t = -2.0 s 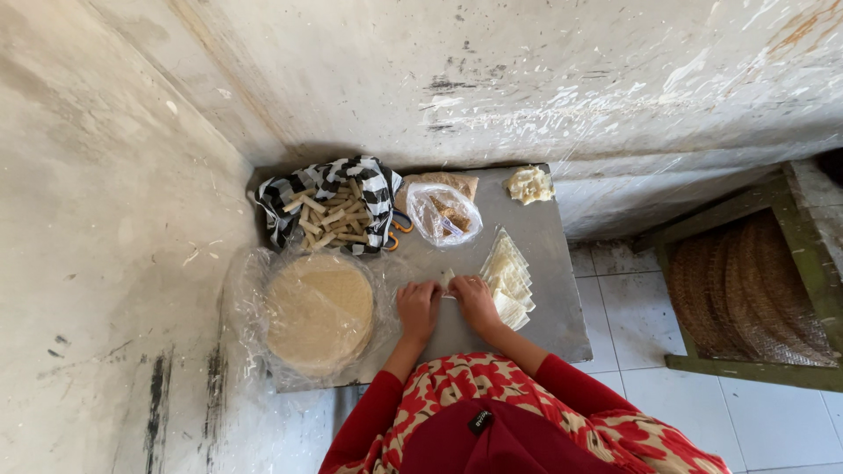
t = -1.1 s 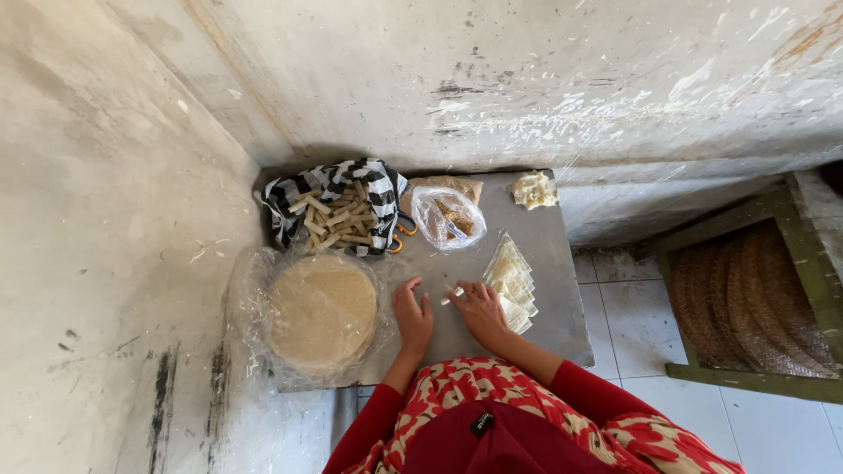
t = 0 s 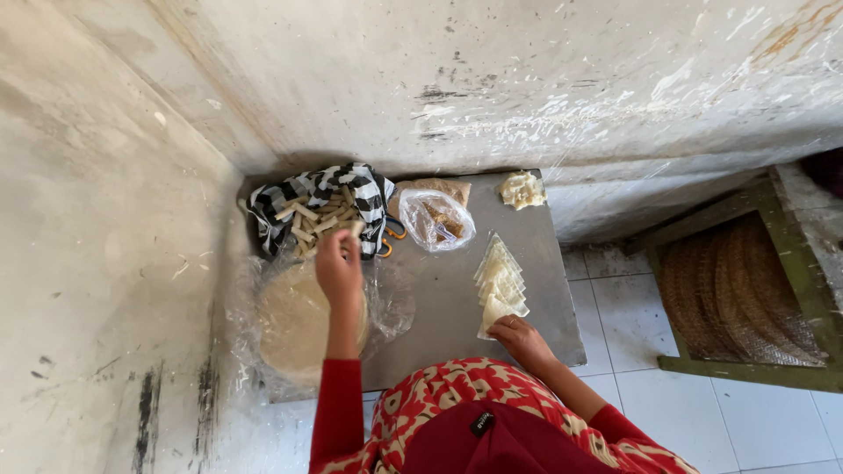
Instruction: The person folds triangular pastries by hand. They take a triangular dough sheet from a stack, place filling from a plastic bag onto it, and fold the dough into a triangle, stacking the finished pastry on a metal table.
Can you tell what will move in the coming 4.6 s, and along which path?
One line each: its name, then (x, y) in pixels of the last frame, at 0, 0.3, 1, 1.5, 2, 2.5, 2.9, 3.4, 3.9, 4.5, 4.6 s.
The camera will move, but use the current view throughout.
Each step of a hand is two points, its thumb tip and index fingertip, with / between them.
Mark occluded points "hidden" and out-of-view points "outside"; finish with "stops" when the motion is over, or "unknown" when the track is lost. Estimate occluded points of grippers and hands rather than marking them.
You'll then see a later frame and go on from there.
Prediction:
triangular dough sheet / small rolled pastry: (497, 316) (504, 311) (441, 285) (445, 292) stops
small translucent plastic scoop: (444, 230) (444, 230) (444, 230) (445, 229) (447, 228) (448, 227) (448, 228) (464, 258) (450, 296) (469, 264) (472, 263)
left hand: (355, 237)/(349, 236) (380, 247)/(371, 235) (427, 290)/(430, 290) (417, 245)/(407, 238) (433, 242)/(418, 231) (431, 253)/(411, 242) (440, 300)/(431, 296) (440, 304)/(427, 296) (438, 310)/(423, 302) stops
right hand: (496, 337)/(492, 330) (518, 303)/(519, 299) (443, 296)/(432, 283) (445, 236)/(448, 226) (459, 234)/(461, 234) (445, 227)/(447, 225) (444, 227)/(446, 223) (464, 262)/(465, 258) (458, 298)/(455, 297) (475, 266)/(465, 251) (480, 267)/(468, 250)

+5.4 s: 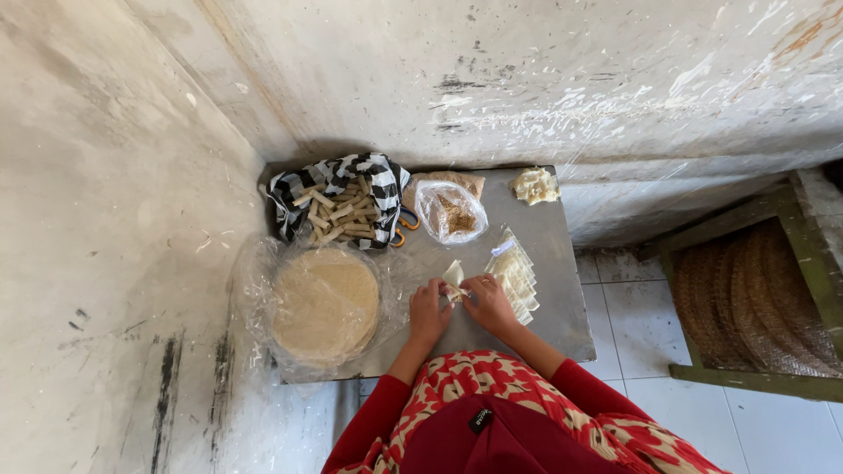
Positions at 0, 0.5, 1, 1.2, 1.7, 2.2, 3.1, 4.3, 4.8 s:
triangular dough sheet / small rolled pastry: (453, 283) (451, 280) (452, 275) (454, 276) (452, 274) (453, 275) (451, 281) (457, 270) (428, 242)
left hand: (452, 305)/(444, 284) (446, 291)/(444, 287) (443, 282)/(442, 279) (445, 281)/(442, 277) (448, 284)/(443, 280) (449, 281)/(445, 277) (447, 285)/(441, 283) (453, 276)/(452, 264) (426, 248)/(421, 242)
right hand: (465, 296)/(464, 285) (464, 296)/(459, 289) (459, 286)/(461, 270) (456, 283)/(463, 271) (460, 288)/(459, 281) (462, 285)/(462, 280) (462, 287)/(459, 283) (499, 311)/(495, 305) (498, 306)/(470, 281)

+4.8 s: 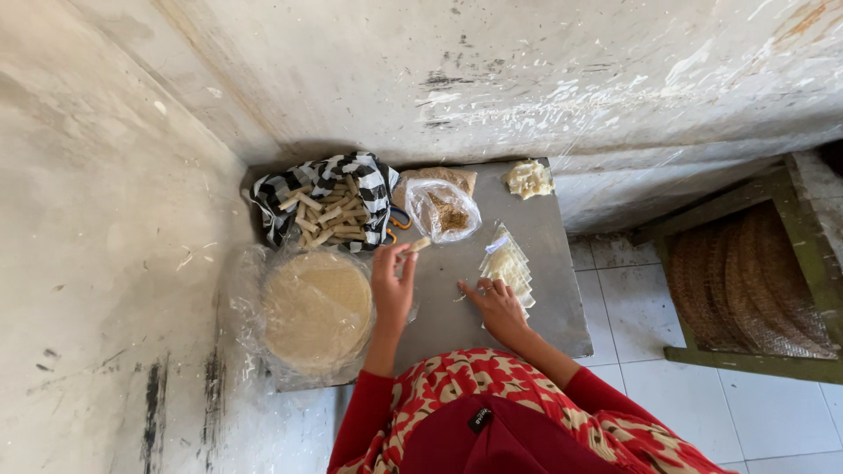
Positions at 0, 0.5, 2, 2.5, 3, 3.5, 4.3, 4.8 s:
triangular dough sheet / small rolled pastry: (416, 246) (309, 214) (295, 201) hidden hidden hidden hidden hidden
left hand: (415, 253)/(410, 246) (311, 225)/(302, 220) (297, 203)/(290, 203) (459, 279)/(458, 274) (494, 328)/(486, 315) (493, 329)/(487, 320) (489, 323)/(485, 318) (489, 319)/(484, 312)
right hand: (490, 306)/(462, 282) (488, 322)/(459, 292) (476, 312)/(455, 296) (502, 317)/(503, 307) (517, 352)/(514, 320) (537, 303)/(545, 295) (519, 317)/(530, 311) (516, 313)/(522, 308)

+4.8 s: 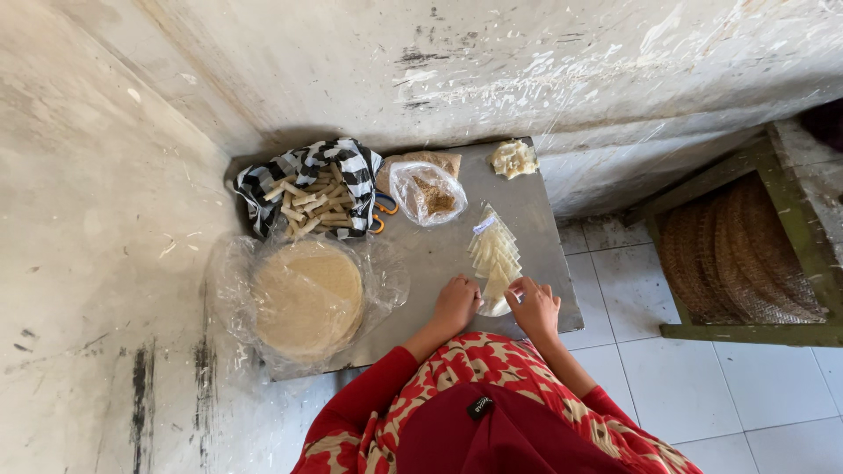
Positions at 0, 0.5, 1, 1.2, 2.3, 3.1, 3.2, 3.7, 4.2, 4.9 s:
triangular dough sheet / small rolled pastry: (495, 298) (492, 297) (490, 295) (489, 294) (447, 278) (445, 269) stops
small translucent plastic scoop: (483, 225) (483, 225) (483, 225) (483, 225) (483, 225) (483, 225) (483, 225) (484, 228) (443, 243) (439, 260)
left hand: (480, 301)/(475, 295) (478, 289)/(473, 284) (477, 294)/(476, 286) (477, 288)/(474, 279) (428, 251)/(431, 253) (437, 243)/(436, 242) (436, 243)/(433, 240) (428, 279)/(420, 272) (440, 253)/(435, 243) (432, 252)/(426, 245)
right hand: (507, 294)/(513, 289) (507, 295)/(511, 289) (502, 292)/(504, 289) (502, 291)/(502, 286) (461, 270)/(460, 266) (458, 260)/(459, 256) (458, 261)/(462, 256) (492, 230)/(489, 222) (455, 241)/(451, 236) (449, 268)/(450, 254)

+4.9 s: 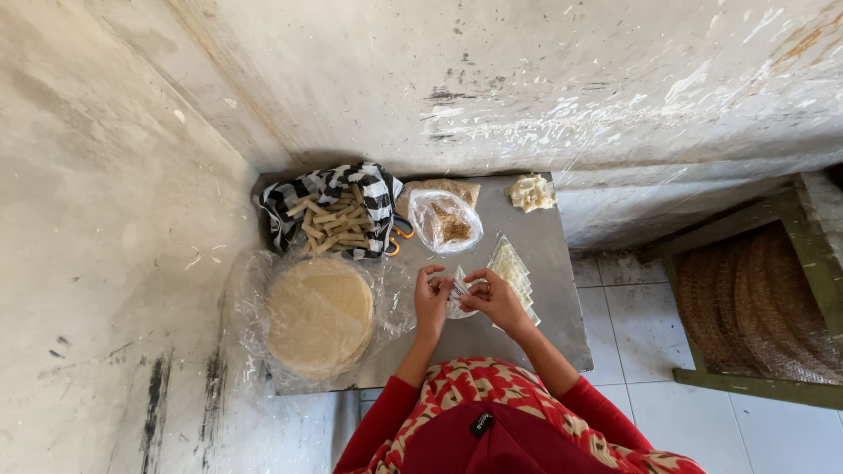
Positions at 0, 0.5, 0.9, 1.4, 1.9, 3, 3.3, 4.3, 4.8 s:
small translucent plastic scoop: (456, 287) (460, 282) (471, 290) (473, 284) (467, 289) (464, 286) (463, 286) (462, 233) (465, 233)
left hand: (449, 278)/(443, 271) (459, 285)/(458, 286) (460, 295)/(459, 294) (461, 289)/(459, 287) (460, 289)/(460, 286) (462, 291)/(468, 290) (459, 292)/(459, 300) (427, 292)/(427, 291) (435, 299)/(432, 296)
right hand: (465, 296)/(467, 282) (466, 289)/(471, 271) (481, 282)/(478, 279) (489, 270)/(485, 260) (474, 282)/(470, 278) (468, 282)/(470, 278) (469, 289)/(470, 271) (471, 232)/(471, 230) (462, 233)/(462, 230)

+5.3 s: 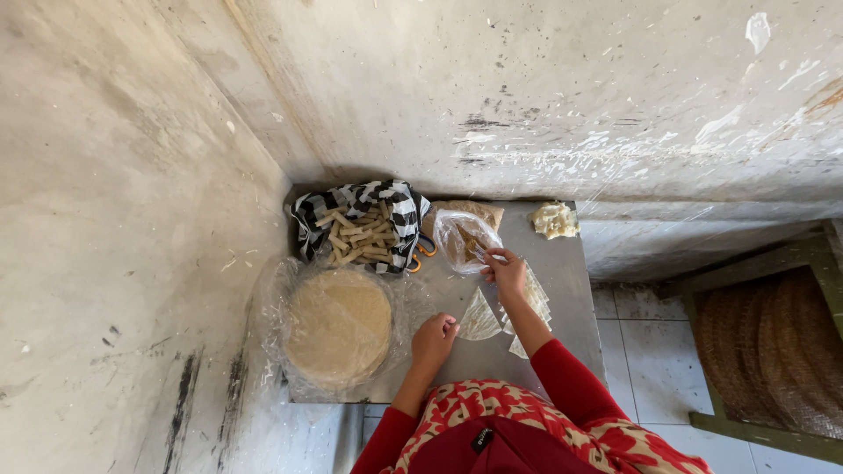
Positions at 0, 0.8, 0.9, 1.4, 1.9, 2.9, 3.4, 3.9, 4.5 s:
small translucent plastic scoop: (486, 257) (487, 322) (486, 324) (492, 312) (491, 281) stops
left hand: (456, 327)/(452, 322) (462, 333)/(452, 322) (463, 335)/(452, 324) (464, 337)/(454, 328) (461, 334)/(455, 322) (468, 338)/(471, 331) (469, 317)/(465, 312) (470, 325)/(469, 320) (473, 316)/(467, 312)
right hand: (485, 255)/(487, 252) (500, 320)/(497, 317) (498, 321)/(495, 315) (499, 314)/(494, 305) (495, 293)/(498, 287) (486, 341)/(486, 322) (483, 321)/(490, 311) (487, 327)/(486, 321) (489, 319)/(488, 315)

